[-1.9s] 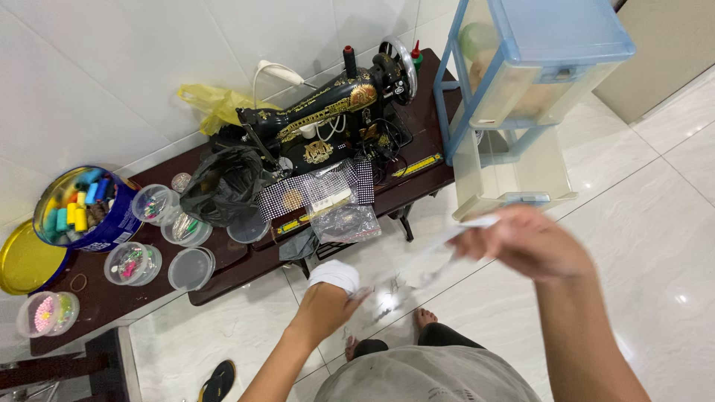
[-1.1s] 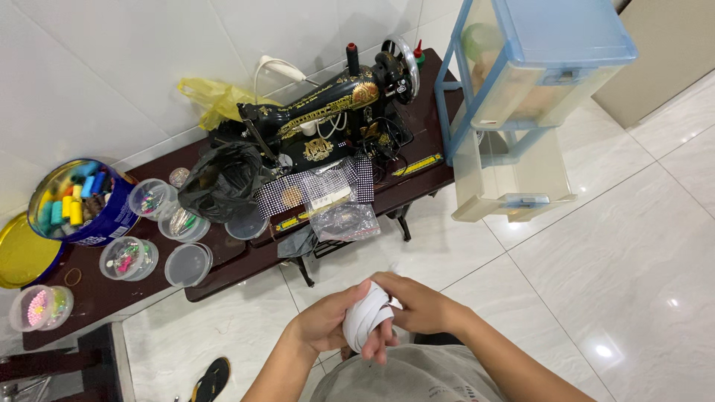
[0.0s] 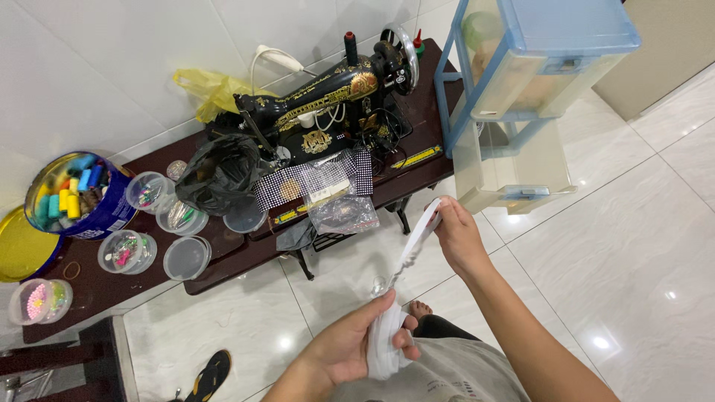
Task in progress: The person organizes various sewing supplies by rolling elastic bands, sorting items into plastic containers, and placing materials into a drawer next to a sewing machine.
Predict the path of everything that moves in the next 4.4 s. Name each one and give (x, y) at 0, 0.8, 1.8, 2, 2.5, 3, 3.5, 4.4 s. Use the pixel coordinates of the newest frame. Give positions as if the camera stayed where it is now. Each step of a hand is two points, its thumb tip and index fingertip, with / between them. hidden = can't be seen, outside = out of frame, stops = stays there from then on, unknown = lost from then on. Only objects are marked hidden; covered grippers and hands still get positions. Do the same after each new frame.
wide white elastic band: (385, 337) (340, 247) (359, 250) (361, 263) (361, 278) (366, 308) (369, 329) (362, 254)
left hand: (387, 289)/(410, 324) (331, 230)/(357, 223) (371, 252)/(391, 227) (404, 327)/(391, 270) (397, 299)/(377, 301) (375, 307)/(350, 344) (377, 290)/(377, 353) (381, 264)/(401, 256)
right hand: (444, 200)/(431, 209) (390, 273)/(386, 265) (381, 300)/(379, 309) (399, 284)/(393, 302) (453, 200)/(462, 226) (445, 185)/(420, 195) (385, 304)/(375, 303) (395, 301)/(386, 294)

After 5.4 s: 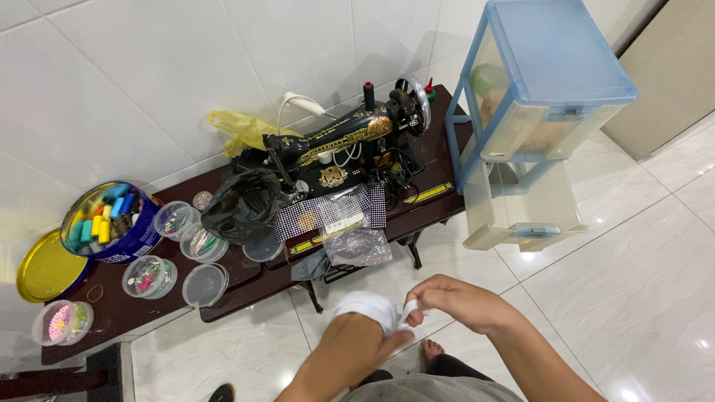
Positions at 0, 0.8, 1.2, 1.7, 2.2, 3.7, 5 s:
wide white elastic band: (368, 309) (328, 360) (385, 337) (364, 284) (399, 346) (394, 354) (400, 329)
left hand: (410, 340)/(391, 335) (351, 340)/(335, 374) (384, 303)/(399, 364) (333, 262)/(391, 269) (415, 367)/(406, 377) (410, 378)/(380, 396) (422, 341)/(413, 360)
right hand: (419, 303)/(421, 319) (459, 239)/(458, 219) (407, 328)/(382, 310) (392, 313)/(385, 319) (423, 245)/(409, 257) (432, 238)/(416, 228) (423, 280)/(404, 261)

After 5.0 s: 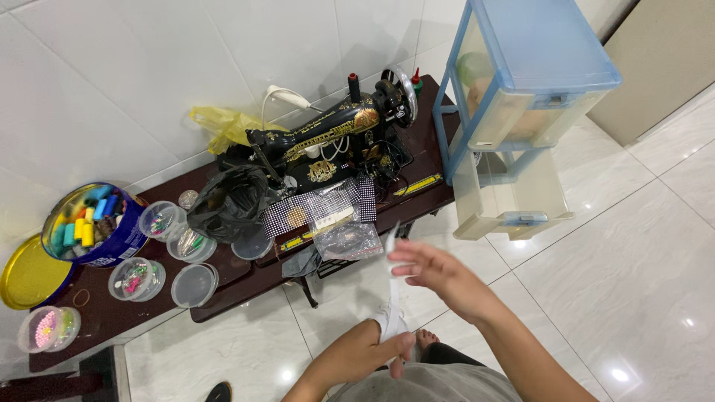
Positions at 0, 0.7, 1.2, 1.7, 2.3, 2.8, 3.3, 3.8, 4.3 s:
wide white elastic band: (390, 324) (361, 290) (385, 298) (427, 318) (488, 335) (531, 197) (482, 181) (483, 174) (484, 163)
left hand: (411, 335)/(404, 354) (383, 302)/(399, 276) (420, 338)/(417, 296) (423, 322)/(432, 332) (469, 362)/(479, 353) (511, 197)/(491, 190) (468, 174)/(467, 175) (477, 161)/(478, 163) (425, 245)/(438, 248)
right hand: (412, 274)/(392, 256) (406, 302)/(388, 293) (407, 315)/(406, 325) (437, 344)/(405, 298) (483, 369)/(449, 341) (526, 195)/(513, 194) (553, 192)/(548, 183) (557, 209)/(548, 202) (470, 274)/(463, 275)

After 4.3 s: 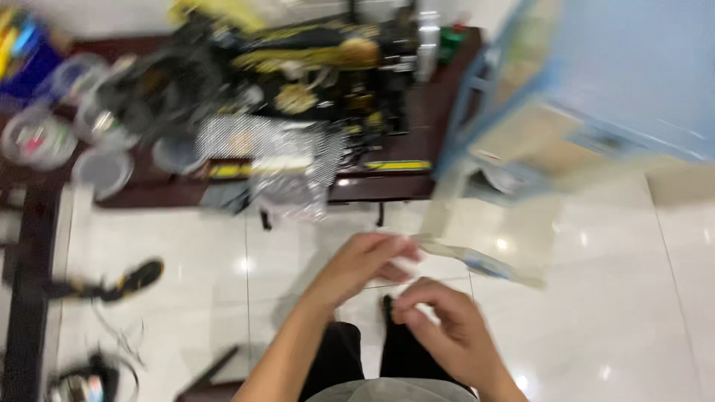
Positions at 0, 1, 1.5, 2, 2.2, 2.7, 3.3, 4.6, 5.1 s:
thin white elastic cord: (365, 281) (365, 281) (365, 281) (341, 261) (319, 280) (123, 384) hidden hidden hidden
left hand: (394, 243)/(409, 253) (356, 307)/(362, 305) (339, 307)/(339, 300) (352, 303)/(354, 298) (341, 305)/(342, 299) (262, 329)/(277, 328) outside (307, 265)/(303, 202) (361, 307)/(393, 286)
right hand: (412, 312)/(405, 309) (362, 271)/(356, 262) (365, 285)/(365, 282) (363, 251)/(370, 246) (348, 266)/(350, 265) (283, 302)/(288, 308) (307, 285)/(315, 284) (338, 328)/(335, 320) (366, 250)/(373, 250)

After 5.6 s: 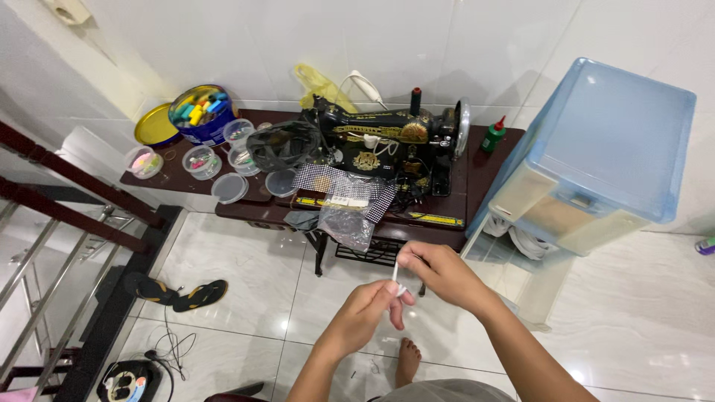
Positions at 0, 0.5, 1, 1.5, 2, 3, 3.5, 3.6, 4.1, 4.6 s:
thin white elastic cord: (398, 285) (397, 283) (385, 269) (393, 279) (420, 274) (476, 261) hidden hidden hidden hidden
black rhinestone mesh sheet: (346, 189) (346, 189) (346, 189) (346, 189) (346, 189) (346, 189) (346, 189) (346, 189) (343, 189) (327, 154)
left hand: (390, 283)/(405, 297) (396, 284)/(416, 291) (388, 280)/(403, 276) (391, 282)/(394, 293) (410, 268)/(423, 288) (416, 231)/(424, 228) (357, 206)/(360, 201) (345, 196)/(351, 190) (342, 186)/(343, 182) (324, 153)/(325, 140)
right hand: (402, 262)/(404, 269) (403, 273)/(407, 284) (405, 290)/(410, 297) (427, 273)/(440, 294) (431, 280)/(413, 278) (472, 258)/(477, 266) (502, 277)/(511, 297) (469, 256)/(475, 263) (369, 191)/(374, 181) (318, 215)/(334, 198)

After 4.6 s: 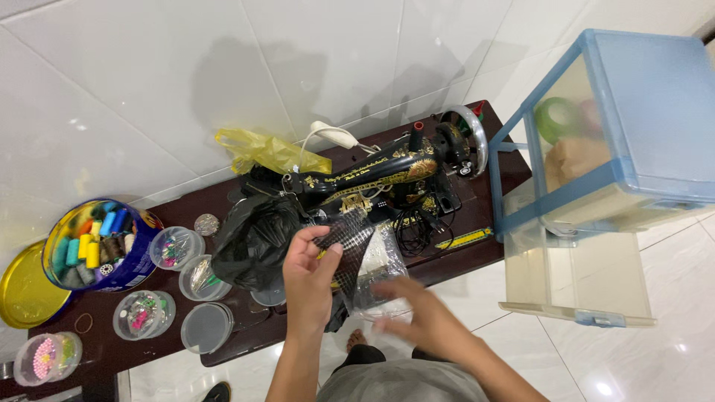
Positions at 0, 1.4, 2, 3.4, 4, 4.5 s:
black rhinestone mesh sheet: (346, 248) (434, 279) (437, 270) (422, 282) (402, 266) (341, 271)
left hand: (339, 247)/(329, 228) (423, 271)/(435, 256) (437, 253)/(439, 223) (406, 275)/(412, 272) (393, 272)/(401, 266) (336, 263)/(344, 268)
right hand: (376, 327)/(375, 290) (504, 295)/(482, 288) (435, 281)/(428, 279) (423, 277)/(447, 242) (410, 281)/(405, 273) (389, 216)/(388, 208)

